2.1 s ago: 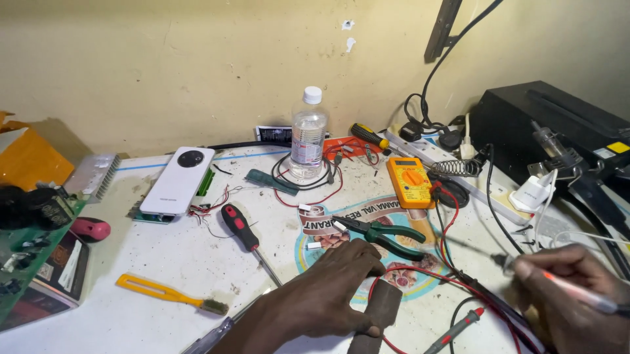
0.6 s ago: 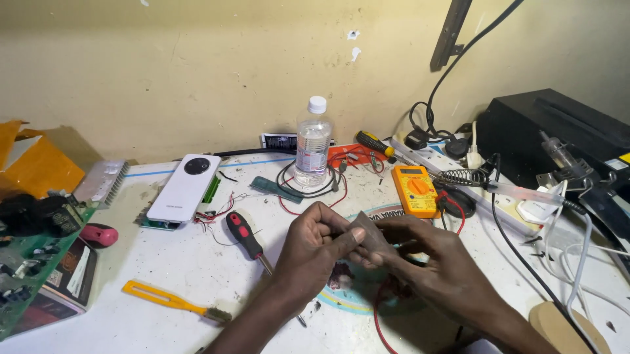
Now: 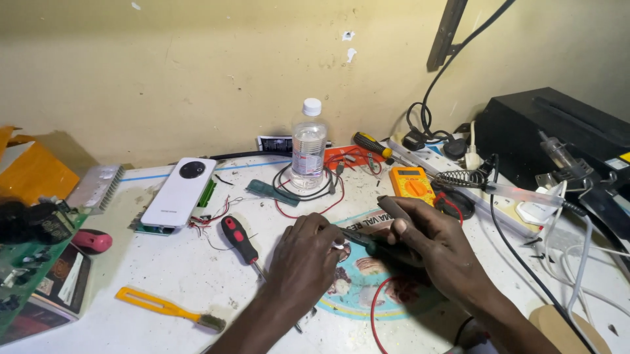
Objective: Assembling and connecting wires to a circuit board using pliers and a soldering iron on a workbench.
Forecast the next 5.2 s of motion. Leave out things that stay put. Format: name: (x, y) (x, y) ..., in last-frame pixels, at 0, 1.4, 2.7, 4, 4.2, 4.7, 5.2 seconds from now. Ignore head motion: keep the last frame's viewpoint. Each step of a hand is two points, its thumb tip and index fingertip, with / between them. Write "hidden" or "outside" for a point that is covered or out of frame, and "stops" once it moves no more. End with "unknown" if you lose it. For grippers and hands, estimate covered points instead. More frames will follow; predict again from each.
dark sandpaper piece with green backing: (396, 210) (370, 216) (356, 226) (357, 217) (342, 237) (365, 212) (361, 222)
small white connector: (342, 243) (356, 237) hidden (351, 231) (349, 233) (345, 236) (349, 228)
left hand: (335, 254)/(341, 240) (361, 245)/(358, 235) (358, 246)/(351, 229) (352, 239)/(345, 227) (348, 247)/(348, 227) (341, 229)/(334, 221) (346, 231)/(337, 216)
right hand: (396, 219)/(384, 202) (398, 238)/(368, 220) (393, 243)/(363, 225) (398, 250)/(363, 218) (383, 255)/(353, 228) (401, 242)/(370, 214) (366, 235)/(362, 229)

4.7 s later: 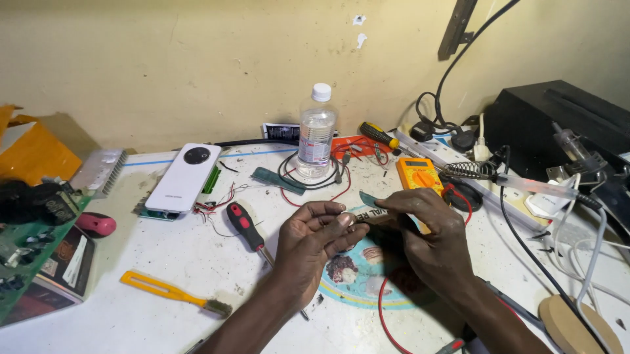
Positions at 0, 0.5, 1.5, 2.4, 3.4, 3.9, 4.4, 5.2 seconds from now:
dark sandpaper piece with green backing: (372, 202) (368, 212) (357, 205) (363, 199) (346, 212) (346, 215) (380, 192) (376, 201)
small white connector: (350, 225) (355, 218) (358, 220) (356, 224) hidden hidden (362, 250) (362, 250)
left hand: (347, 219)/(340, 211) (352, 221)/(343, 205) (361, 232)/(357, 212) (356, 223)/(356, 209) (355, 226)/(357, 212) (357, 236)/(357, 212) (322, 207)/(334, 195) (298, 216)/(314, 206)
right hand: (407, 232)/(377, 204) (373, 225)/(369, 218) (395, 242)/(364, 207) (404, 233)/(373, 203) (386, 246)/(360, 207) (382, 249)/(355, 212) (412, 218)/(389, 195) (399, 226)/(379, 193)

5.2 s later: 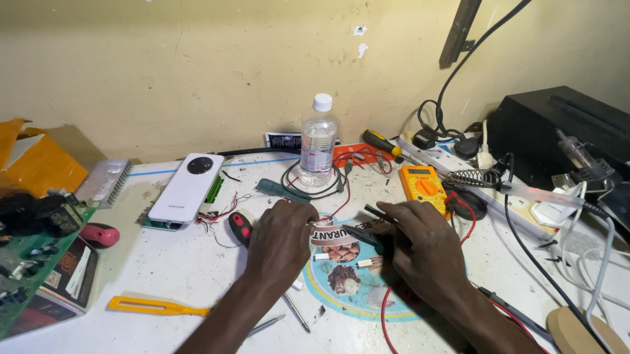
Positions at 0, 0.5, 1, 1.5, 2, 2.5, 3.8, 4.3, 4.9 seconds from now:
green-handled pliers: (374, 240) (383, 236) (395, 224) (384, 230) (387, 235) (384, 235) (394, 232) (392, 224) (385, 232)
small white connector: (315, 222) (340, 225) (332, 214) (332, 213) (338, 214) (336, 212) (344, 220) (327, 207) (328, 210)
left hand: (299, 227)/(315, 216) (346, 238)/(344, 219) (336, 223)/(335, 205) (334, 220)/(336, 204) (337, 223)/(339, 206) (339, 218)/(339, 203) (345, 222)/(347, 211) (329, 212)/(330, 191) (337, 217)/(327, 203)
right hand: (401, 238)/(381, 204) (388, 248)/(402, 244) (392, 244)/(411, 248) (391, 249)/(395, 241) (394, 251)/(380, 246) (384, 249)/(375, 247) (404, 248)/(414, 250) (403, 245)/(404, 241) (390, 250)/(405, 251)

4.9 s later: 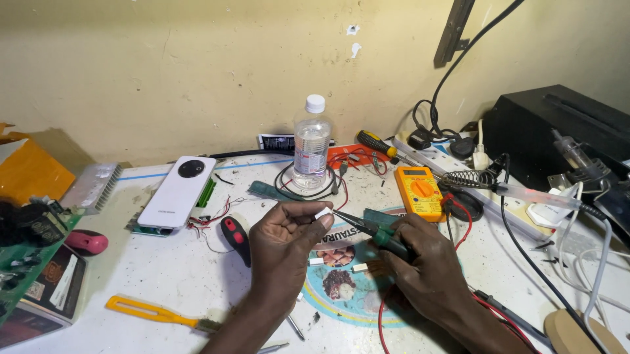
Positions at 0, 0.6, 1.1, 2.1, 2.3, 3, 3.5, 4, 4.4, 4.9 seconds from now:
dark sandpaper piece with green backing: (380, 218) (380, 218) (380, 218) (380, 218) (380, 218) (388, 204) (369, 217) (362, 217) (363, 226) (362, 225)
small white connector: (323, 213) (323, 216) (356, 237) (363, 251) (359, 248) (354, 237) stops
left hand: (332, 221)/(322, 207) (334, 222)/(324, 208) (363, 244)/(362, 233) (368, 257)/(372, 247) (365, 254)/(369, 242) (360, 245)/(355, 230) (358, 242)/(353, 228) (357, 243)/(356, 232) (358, 242)/(358, 225) (352, 237)/(360, 225)
right hand: (387, 253)/(402, 255) (373, 252)/(393, 249) (373, 248)/(370, 237) (380, 250)/(378, 250) (386, 244)/(383, 233) (399, 211)/(409, 220) (387, 226)/(378, 214) (372, 242)/(365, 219) (373, 242)/(370, 226) (378, 241)/(371, 228)

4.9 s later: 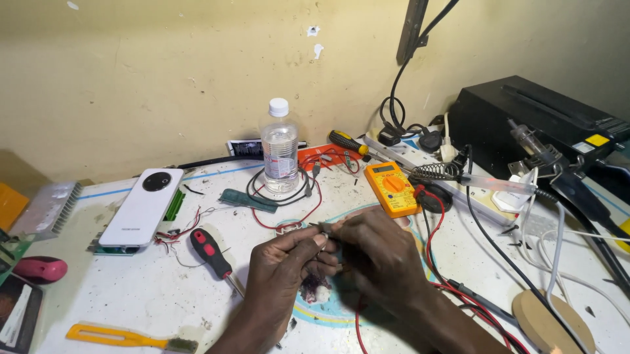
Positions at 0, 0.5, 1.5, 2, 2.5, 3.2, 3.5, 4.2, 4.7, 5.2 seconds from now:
dark sandpaper piece with green backing: (327, 228) (337, 223) (348, 228) (341, 225) (365, 242) (359, 236) (356, 229) (338, 247) (340, 239) (340, 230)
small white connector: (323, 236) (334, 240) (336, 246) (342, 239) (339, 243) (332, 263) stops
small white connector: hidden hidden hidden hidden hidden (293, 268) (293, 260) (329, 253) (333, 250) (325, 238)
left hand: (323, 239)/(332, 226) (333, 244)/(330, 236) (335, 254)/(335, 240) (331, 244)/(334, 240) (328, 250)/(329, 252) (295, 239)/(306, 238) (298, 260)/(290, 257) (336, 260)/(330, 249) (334, 256)/(332, 248) (323, 240)/(327, 226)
right hand: (347, 242)/(339, 230) (343, 230)/(343, 234) (338, 256)/(336, 226) (344, 246)/(341, 234) (341, 251)/(343, 243) (353, 246)/(344, 230) (355, 241)/(344, 224) (338, 250)/(341, 253) (348, 239)/(345, 246) (346, 246)/(342, 240)

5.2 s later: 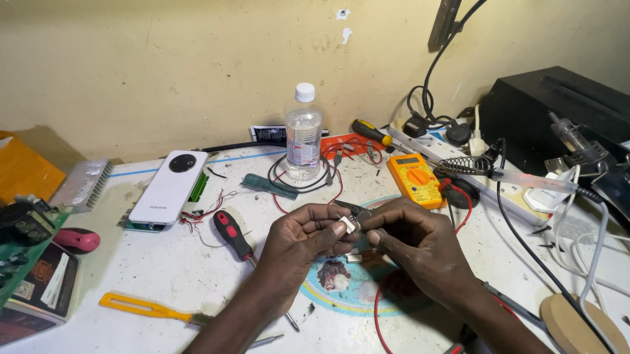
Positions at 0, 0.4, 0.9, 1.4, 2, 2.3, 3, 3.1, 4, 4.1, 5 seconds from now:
dark sandpaper piece with green backing: (364, 218) (367, 224) hidden hidden (367, 226) (369, 221) (369, 211) (373, 203) (363, 218) stops
small white connector: (348, 225) (349, 227) (355, 234) (357, 235) (331, 216) (344, 226) (349, 230) (349, 229) (351, 227) (350, 229) (358, 232)
left hand: (346, 227)/(349, 214) (348, 232)/(344, 221) (354, 237)/(362, 229) (356, 238)/(352, 233) (332, 226)/(331, 205) (347, 233)/(346, 222) (352, 236)/(353, 228) (351, 235)/(352, 228) (354, 234)/(353, 218) (357, 238)/(354, 222) (359, 239)/(362, 227)
right hand: (369, 235)/(365, 228) (371, 233)/(366, 227) (366, 236)/(365, 235) (367, 236)/(367, 235) (370, 234)/(374, 220) (370, 229)/(372, 217) (377, 218)/(378, 211) (379, 217)/(380, 207) (371, 222)/(370, 214) (370, 226)/(369, 217) (379, 219)/(374, 214)

